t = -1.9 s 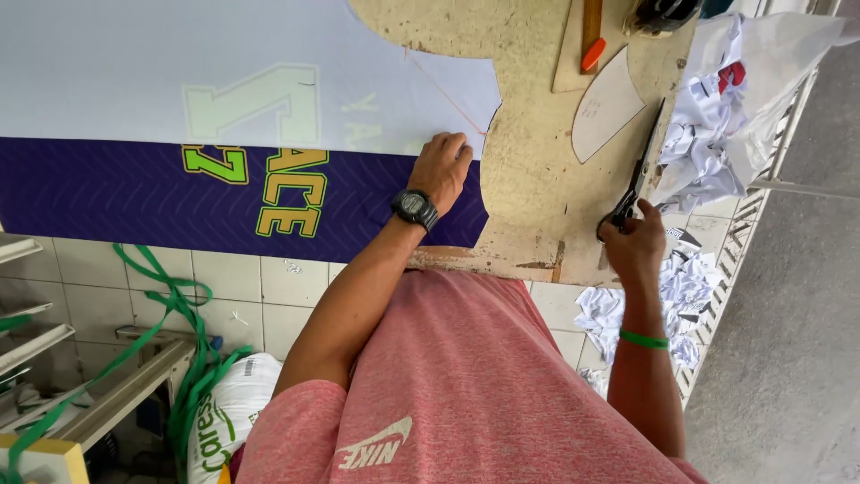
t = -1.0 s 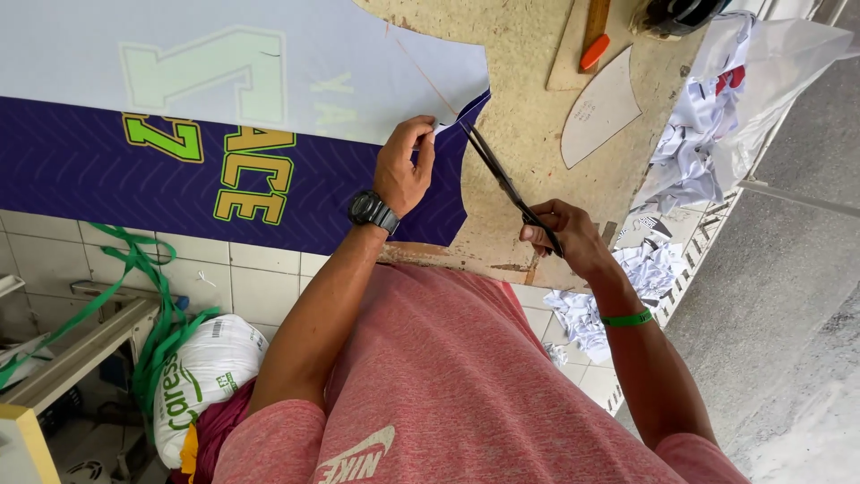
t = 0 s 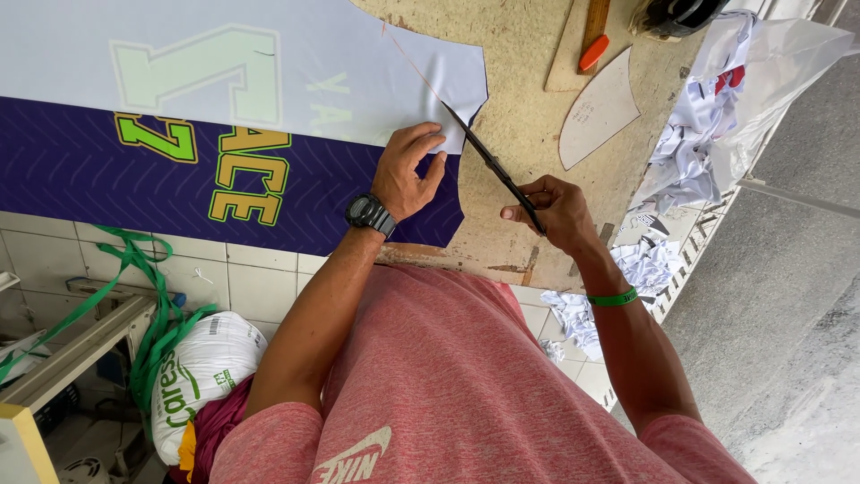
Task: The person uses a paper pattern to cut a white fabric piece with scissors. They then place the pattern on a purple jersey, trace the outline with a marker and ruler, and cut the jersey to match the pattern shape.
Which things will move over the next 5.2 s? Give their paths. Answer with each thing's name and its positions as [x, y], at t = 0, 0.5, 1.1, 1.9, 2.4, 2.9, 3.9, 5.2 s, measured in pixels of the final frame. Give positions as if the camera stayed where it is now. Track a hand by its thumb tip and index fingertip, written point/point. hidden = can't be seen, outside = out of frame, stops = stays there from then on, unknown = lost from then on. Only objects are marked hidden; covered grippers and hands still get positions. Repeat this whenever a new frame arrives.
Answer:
black tailor scissors: [494, 164] [485, 153] [474, 143] [452, 117] [440, 106] [433, 96] [535, 85] [556, 158]
white jersey panel with faint lettering: [202, 65] [198, 65] [196, 63] [186, 62] [183, 59] [180, 55] [209, 78] outside
white fabric corner offcut: hidden hidden hidden [447, 72] [447, 72] [447, 72] [447, 72] outside
left hand: [442, 150]/[445, 138] [441, 152]/[444, 136] [441, 153]/[443, 138] [438, 152]/[441, 138] [440, 150]/[441, 139] [438, 151]/[441, 143] [441, 162]/[448, 144] outside
right hand: [505, 214]/[519, 194] [492, 200]/[505, 180] [481, 191]/[497, 175] [454, 166]/[476, 149] [446, 156]/[466, 141] [442, 147]/[458, 132] [493, 148]/[533, 116] [546, 200]/[562, 181]

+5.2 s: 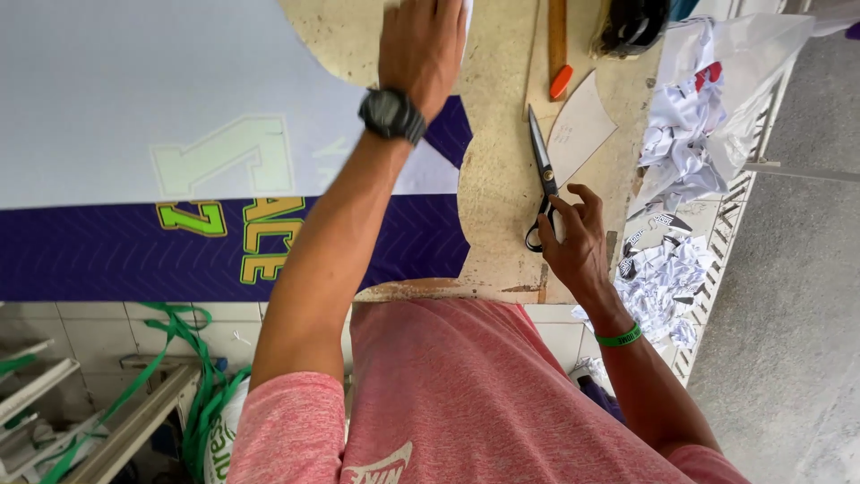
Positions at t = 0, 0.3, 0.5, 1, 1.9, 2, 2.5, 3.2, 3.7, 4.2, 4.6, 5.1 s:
white jersey panel with faint lettering: [168, 108] [168, 108] [168, 108] [168, 108] [181, 120] [178, 116] [158, 98] [213, 90] [181, 91] hidden hidden hidden
purple GRACE 27 jersey panel: [195, 250] [195, 250] [195, 250] [195, 250] [195, 250] [195, 250] [195, 250] [195, 250] [195, 250] [195, 250] [82, 289] [110, 298]
right hand: [542, 217]/[553, 198] [546, 219]/[557, 203] [544, 226]/[553, 209] [485, 260]/[493, 244] [437, 184]/[450, 194] [444, 184]/[455, 195] [235, 164]/[235, 152] [284, 159]/[296, 150] [168, 258]/[172, 245] [308, 330]/[335, 312] [314, 295]/[324, 294] [326, 300]/[344, 288]

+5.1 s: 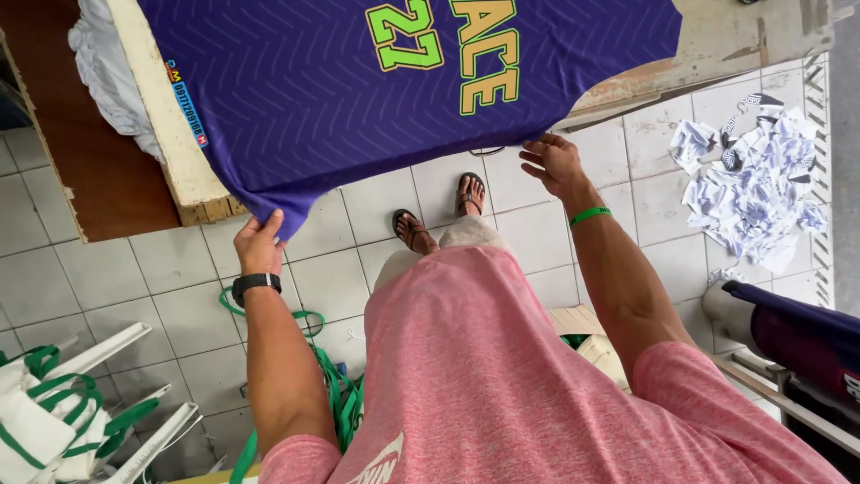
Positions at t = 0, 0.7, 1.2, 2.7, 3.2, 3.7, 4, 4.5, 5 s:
purple GRACE 27 jersey panel: [396, 74] [399, 71] [398, 76] outside [375, 3] [376, 17] [386, 15] [386, 15] outside
left hand: [282, 209]/[274, 212] [276, 226]/[271, 226] [264, 225]/[244, 220] [81, 8]/[95, 26] outside outside outside [223, 78]/[179, 69] [425, 43]/[411, 20]
right hand: [526, 140]/[534, 135] [524, 142]/[526, 138] [537, 147]/[539, 143] outside outside outside outside [541, 49]/[546, 38] outside

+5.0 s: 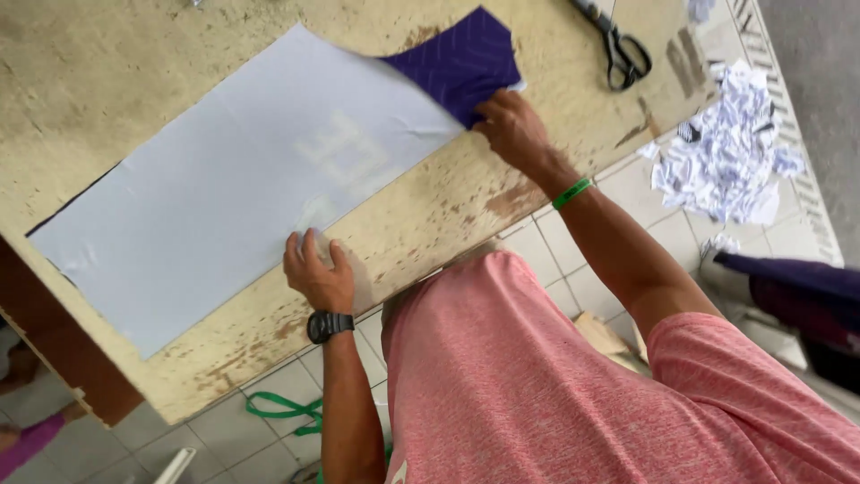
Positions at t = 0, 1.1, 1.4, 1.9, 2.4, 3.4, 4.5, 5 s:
left hand: [328, 241]/[307, 230] [352, 215]/[337, 205] [353, 216]/[337, 205] [382, 210]/[345, 190] [391, 211]/[353, 189] [494, 153]/[468, 118] stops
right hand: [471, 125]/[477, 113] [505, 88]/[519, 90] [506, 89]/[519, 89] [495, 78]/[498, 71] [522, 77]/[520, 61] outside [587, 88]/[590, 76] [632, 81]/[634, 49]

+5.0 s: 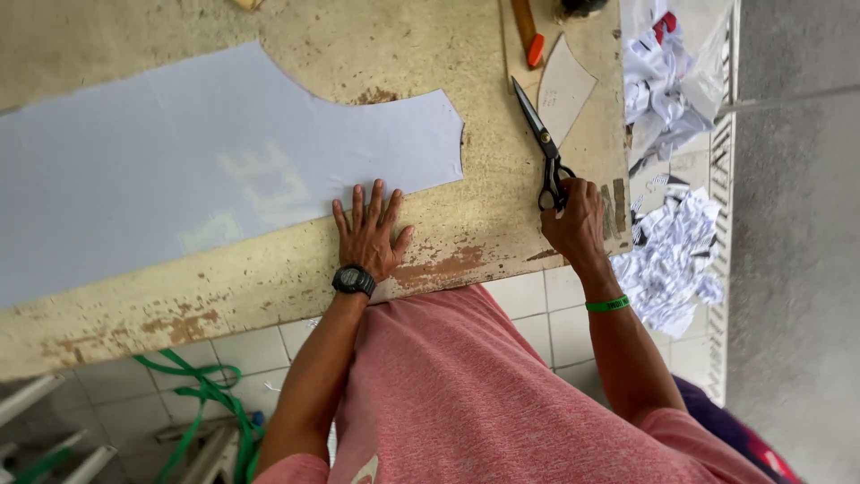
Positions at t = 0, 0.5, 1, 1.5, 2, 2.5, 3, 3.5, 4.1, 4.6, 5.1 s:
black tailor scissors: [547, 145] [452, 153] [345, 119] [324, 109] [314, 109] [302, 105] [290, 98] [282, 92] [469, 152] [536, 175] [532, 185]
curved paper pattern: [563, 86] [563, 86] [563, 86] [563, 86] [563, 86] [563, 86] [563, 86] [563, 86] [563, 86] [563, 86] [581, 91]
thin fabric trimming: hidden hidden hidden hidden [268, 63] [268, 63] [268, 63] [268, 63] [268, 63] outside hidden
left hand: [413, 227]/[400, 190] [323, 218]/[291, 192] [322, 217]/[285, 193] [320, 217]/[283, 192] [317, 217]/[281, 192] [318, 217]/[282, 193] [317, 217]/[281, 193] [317, 218]/[282, 192] [290, 123]/[283, 105] outside [354, 157]/[338, 131]
right hand: [556, 210]/[564, 184] [473, 206]/[485, 171] [376, 168]/[399, 142] [351, 155]/[375, 134] [336, 158]/[366, 138] [320, 156]/[355, 137] [303, 151]/[338, 134] [296, 137]/[327, 128] [468, 200]/[488, 173] [536, 225]/[540, 198] [582, 103]/[637, 70]

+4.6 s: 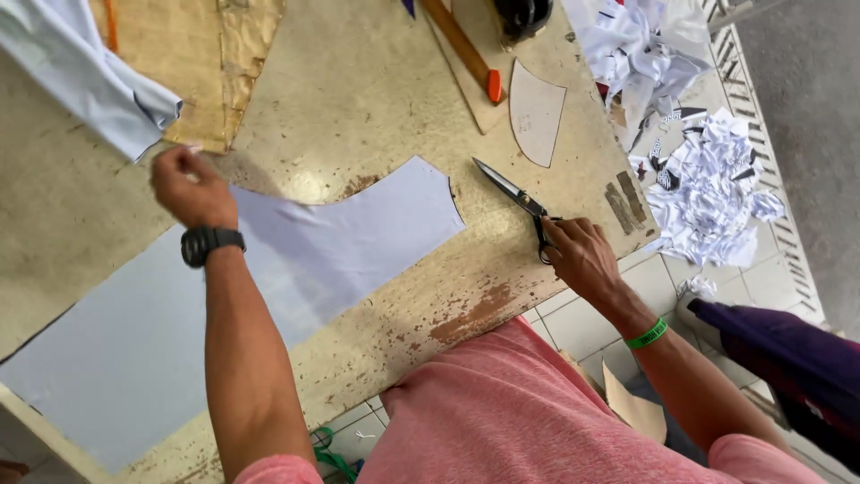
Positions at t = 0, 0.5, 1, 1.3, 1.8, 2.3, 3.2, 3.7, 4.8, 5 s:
curved paper pattern: [536, 112] [548, 99] [501, 170] [433, 224] [424, 218] stops
left hand: [196, 151]/[181, 148] [350, 253]/[327, 236] [416, 296]/[376, 269] [414, 269]/[384, 248] [412, 257]/[391, 242] [415, 258]/[395, 247] [416, 260]/[397, 250] [473, 257]/[452, 239] [474, 259]/[448, 234] [477, 253]/[446, 223]
right hand: [547, 245]/[542, 219] [553, 113]/[598, 61] [532, 183]/[537, 172] [456, 236]/[464, 228] [454, 223]/[461, 220] [457, 227]/[463, 221] [456, 227]/[462, 222] [456, 225]/[462, 220] stops

